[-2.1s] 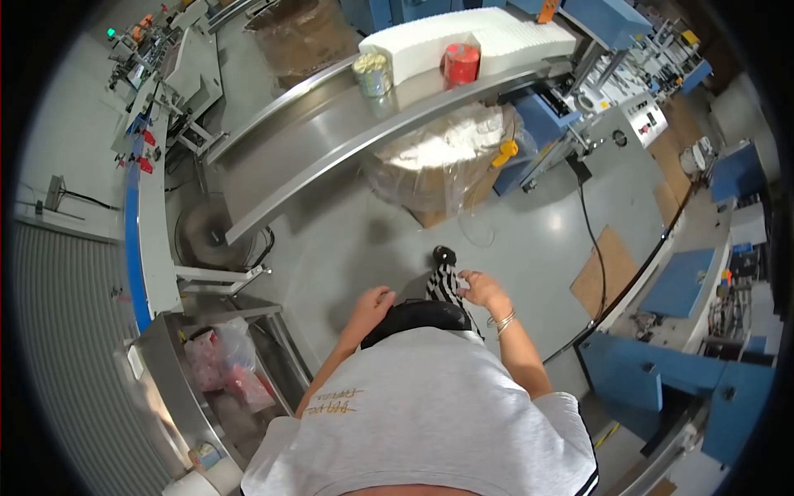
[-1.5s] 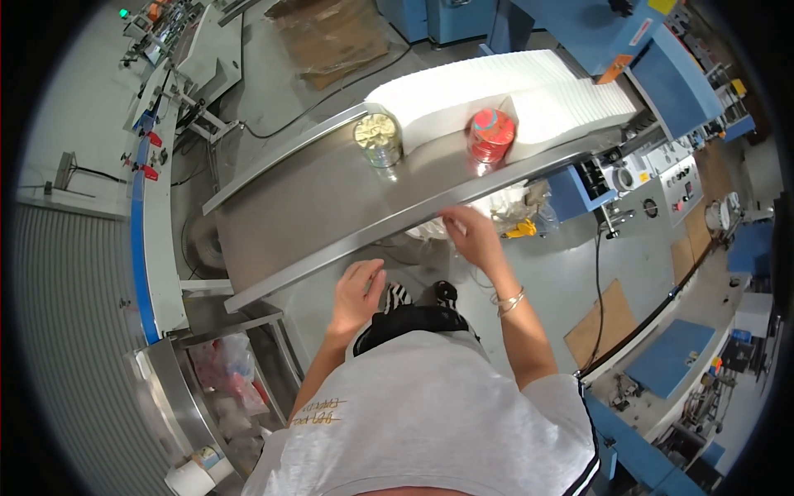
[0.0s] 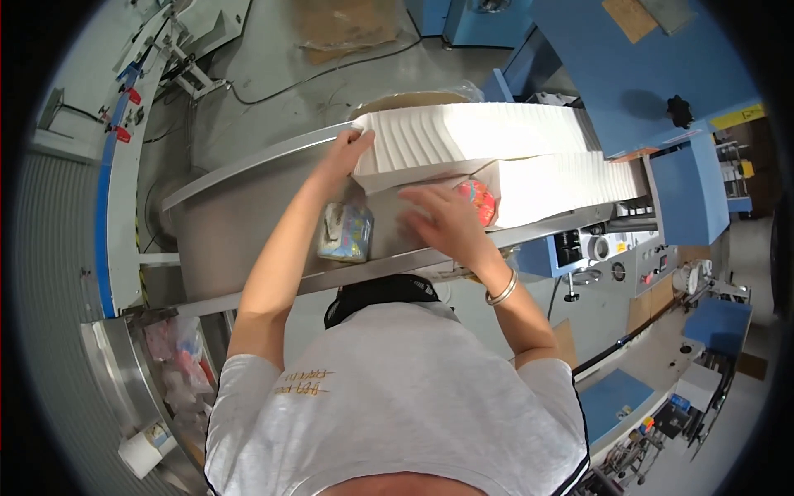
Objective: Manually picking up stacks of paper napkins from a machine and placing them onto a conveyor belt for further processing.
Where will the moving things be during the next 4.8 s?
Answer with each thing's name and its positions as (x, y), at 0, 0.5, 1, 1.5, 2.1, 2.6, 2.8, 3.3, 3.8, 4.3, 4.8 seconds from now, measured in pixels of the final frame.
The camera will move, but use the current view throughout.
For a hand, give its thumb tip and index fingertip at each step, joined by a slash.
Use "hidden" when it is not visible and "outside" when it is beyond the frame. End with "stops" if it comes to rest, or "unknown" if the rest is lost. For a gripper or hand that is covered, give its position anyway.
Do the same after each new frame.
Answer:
patterned can with cream top: (345, 233) (326, 244) (351, 239) (351, 239) (351, 239) (351, 239) (351, 239) (351, 239) (351, 239) (351, 239) (334, 240)
long row of white napkins: (471, 136) (474, 134) (471, 134) (463, 135) (466, 134) (461, 135) (461, 135) (448, 136) (316, 165) (340, 172) (342, 174)
left hand: (372, 132)/(368, 139) (382, 123)/(359, 135) (389, 129)/(369, 126) (388, 133)/(364, 132) (382, 137)/(364, 139) (392, 136)/(372, 135) (393, 135)/(373, 137) (388, 137)/(357, 141) (246, 171)/(252, 164) (262, 176)/(264, 158) (255, 179)/(253, 166)
right hand: (413, 217)/(411, 195) (320, 266)/(309, 220) (362, 238)/(376, 216) (564, 117)/(562, 113) (565, 113)/(566, 112) (560, 117)/(561, 117) (551, 115)/(561, 122) (524, 114)/(535, 122) (391, 129)/(424, 132) (399, 165)/(444, 152) (332, 251)/(347, 207)

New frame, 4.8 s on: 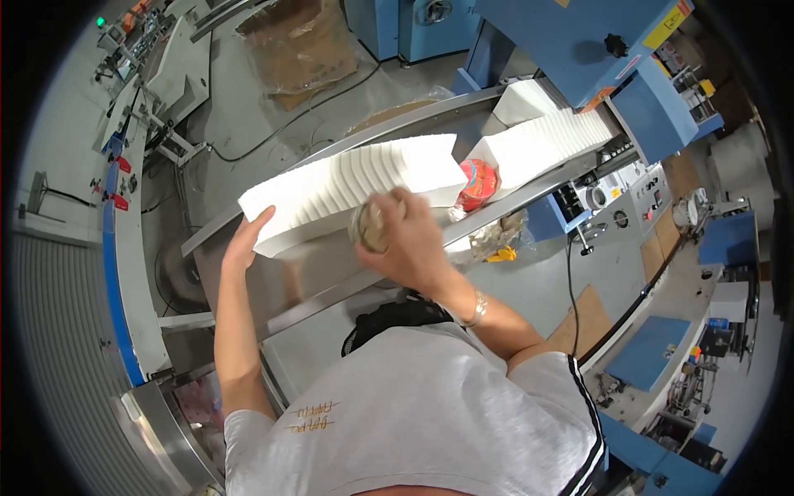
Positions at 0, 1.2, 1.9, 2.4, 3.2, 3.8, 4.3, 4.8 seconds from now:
patterned can with cream top: (371, 226) (492, 118) (492, 118) hidden hidden hidden hidden hidden
long row of white napkins: (354, 184) (330, 197) (306, 227) (291, 223) (165, 430) (168, 448) (159, 444) (159, 446)
left hand: (273, 205)/(264, 199) (264, 210)/(261, 204) (229, 246)/(232, 240) (249, 252)/(257, 252) (177, 466)/(186, 458) (175, 475)/(177, 493) (150, 398)/(142, 407) (153, 403)/(143, 401)
right hand: (368, 243)/(376, 193) (394, 167)/(431, 178) (400, 177)/(400, 182) (366, 212)/(367, 192) (144, 394)/(144, 389) (152, 406)/(153, 395) (146, 392)/(154, 393) (147, 389)/(146, 397)

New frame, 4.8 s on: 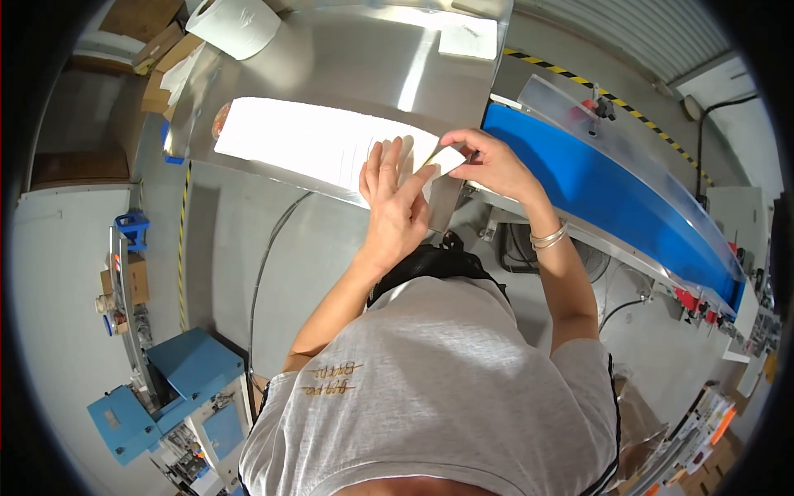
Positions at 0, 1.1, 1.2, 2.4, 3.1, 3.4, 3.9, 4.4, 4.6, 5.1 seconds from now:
long row of white napkins: (325, 144) (320, 144) (321, 144) (308, 138) (302, 136) (302, 138) (296, 136) stops
small white napkin stack: (444, 161) (660, 218) (660, 218) (660, 218) hidden hidden hidden hidden hidden hidden
small white napkin stack: hidden (496, 162) (518, 154) (725, 269) (725, 269) (725, 269) (725, 269) hidden hidden hidden
small white napkin stack: hidden hidden hidden (379, 152) (598, 174) stops
small white napkin stack: hidden hidden hidden hidden (349, 140) (469, 149) (603, 184) stops
small white napkin stack: hidden hidden hidden hidden hidden hidden (337, 142) (528, 141) (661, 234) (661, 234)
left hand: (413, 195)/(431, 167) (395, 183)/(394, 158) (395, 184)/(395, 158) (383, 184)/(393, 166) (377, 180)/(385, 162) (366, 175)/(367, 154) (370, 181)/(377, 162) (355, 175)/(357, 151) (357, 177)/(362, 156) (342, 172)/(341, 147)
right hand: (452, 171)/(443, 146) (512, 146)/(515, 150) (539, 142)/(541, 151) (430, 165)/(427, 139) (421, 168)/(416, 140) (511, 139)/(513, 143) (420, 168)/(418, 134) (559, 139)/(581, 144) (525, 142)/(551, 121) (519, 135)/(524, 143)

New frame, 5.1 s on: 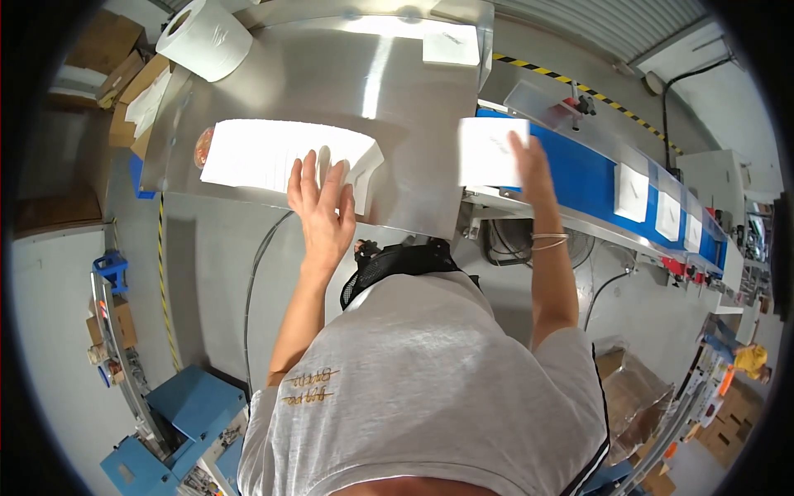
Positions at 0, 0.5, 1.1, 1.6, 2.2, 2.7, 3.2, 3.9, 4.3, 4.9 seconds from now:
long row of white napkins: (292, 157) (282, 157) (281, 157) (275, 160) (270, 154) (268, 153) (263, 152) (257, 153) (261, 154) (255, 150)
small white napkin stack: (491, 151) (686, 234) (686, 234) (686, 234) (686, 234) (686, 234) (686, 234) hidden hidden hidden
small white napkin stack: hidden (352, 177) (562, 164) (625, 207) (625, 207) (625, 207) (625, 207) (625, 207) hidden hidden
small white napkin stack: hidden hidden hidden (440, 162) (645, 189) stops
small white napkin stack: hidden hidden hidden hidden (266, 182) (514, 146) (612, 179) stops
small white napkin stack: hidden hidden hidden hidden hidden hidden (343, 165) (562, 164) stops
small white napkin stack: hidden hidden hidden hidden hidden hidden hidden (312, 158) (458, 145) (565, 164)
left hand: (343, 192)/(341, 166) (349, 196)/(357, 177) (338, 193)/(344, 169) (330, 187)/(325, 165) (331, 189)/(335, 169) (317, 185)/(318, 161) (318, 180)/(308, 157) (313, 185)/(316, 168) (297, 178)/(294, 156) (303, 179)/(302, 161)
right hand: (504, 137)/(508, 143) (398, 176)/(389, 144) (529, 145)/(546, 132) (466, 143)/(469, 134) (378, 163)/(372, 137) (541, 135)/(554, 136) (372, 157)/(370, 140) (370, 166)/(366, 135) (483, 133)/(488, 135) (345, 161)/(342, 136)

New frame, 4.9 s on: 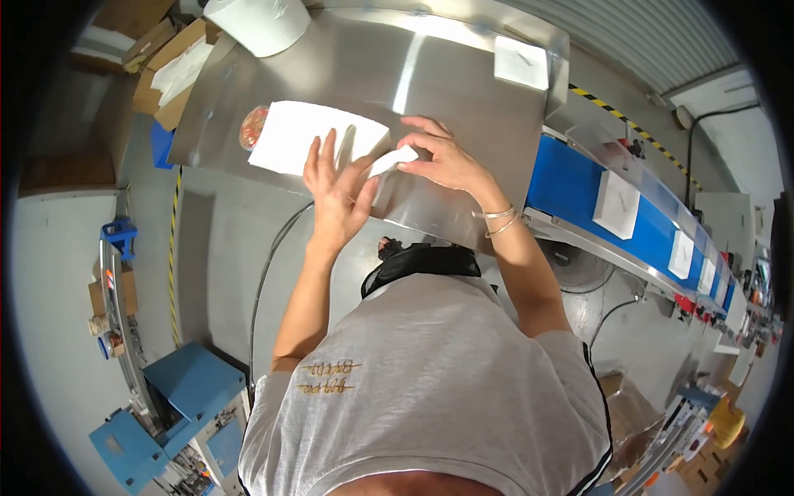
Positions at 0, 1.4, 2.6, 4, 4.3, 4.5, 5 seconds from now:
long row of white napkins: (315, 139) (310, 141) (300, 137) (300, 137) (292, 132) (292, 133) (299, 135)
small white napkin stack: (392, 162) (654, 229) (654, 229) hidden hidden hidden hidden
small white napkin stack: hidden (571, 178) (676, 251) (676, 251) hidden hidden hidden
small white napkin stack: hidden hidden (347, 156) (640, 222) stops
small white napkin stack: hidden hidden hidden (498, 155) (589, 191) stops
small white napkin stack: hidden hidden hidden hidden (266, 140) (278, 146) (541, 165)
left hand: (364, 178)/(367, 160) (340, 175)/(343, 153) (334, 176)/(343, 159) (302, 161)/(305, 140) (314, 163)/(321, 146) (314, 165)/(322, 149) (296, 160)/(302, 137)
right hand: (407, 165)/(406, 139) (580, 168)/(598, 169) (435, 161)/(444, 126) (533, 154)/(529, 152) (543, 156)/(566, 139) (381, 158)/(378, 124) (567, 168)/(568, 156)

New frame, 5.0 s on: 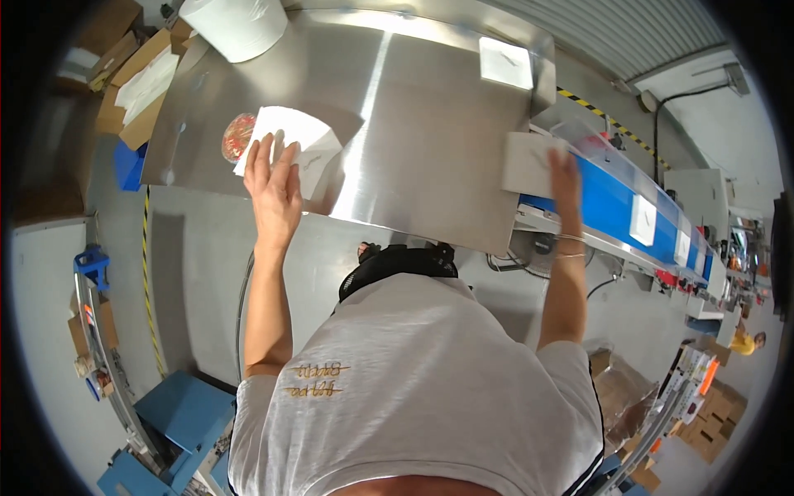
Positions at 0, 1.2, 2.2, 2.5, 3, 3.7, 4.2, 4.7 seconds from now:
long row of white napkins: (293, 143) (288, 142) (350, 153) (464, 181) (450, 170) (458, 179) (441, 168) (445, 159)
small white napkin stack: (531, 164) (705, 262) (705, 262) (705, 262) hidden hidden hidden hidden
small white napkin stack: hidden (574, 176) (664, 231) (664, 231) (664, 231) hidden hidden hidden
small white napkin stack: hidden hidden (544, 173) (612, 196) (721, 269) (721, 269) (721, 269) hidden
small white napkin stack: hidden hidden hidden hidden (602, 224) (644, 220) (688, 248) (688, 248)
left hand: (291, 170)/(297, 146) (283, 164)/(290, 143) (332, 169)/(322, 140) (446, 207)/(456, 182) (438, 211)/(458, 191) (435, 200)/(452, 180) (427, 204)/(449, 187) (433, 196)/(437, 174)
right hand: (552, 164)/(552, 152) (576, 164)/(595, 162) (556, 161)/(557, 162) (612, 188)/(633, 183) (485, 206)/(486, 174) (599, 186)/(616, 175) (470, 198)/(465, 164) (470, 190)/(470, 170)

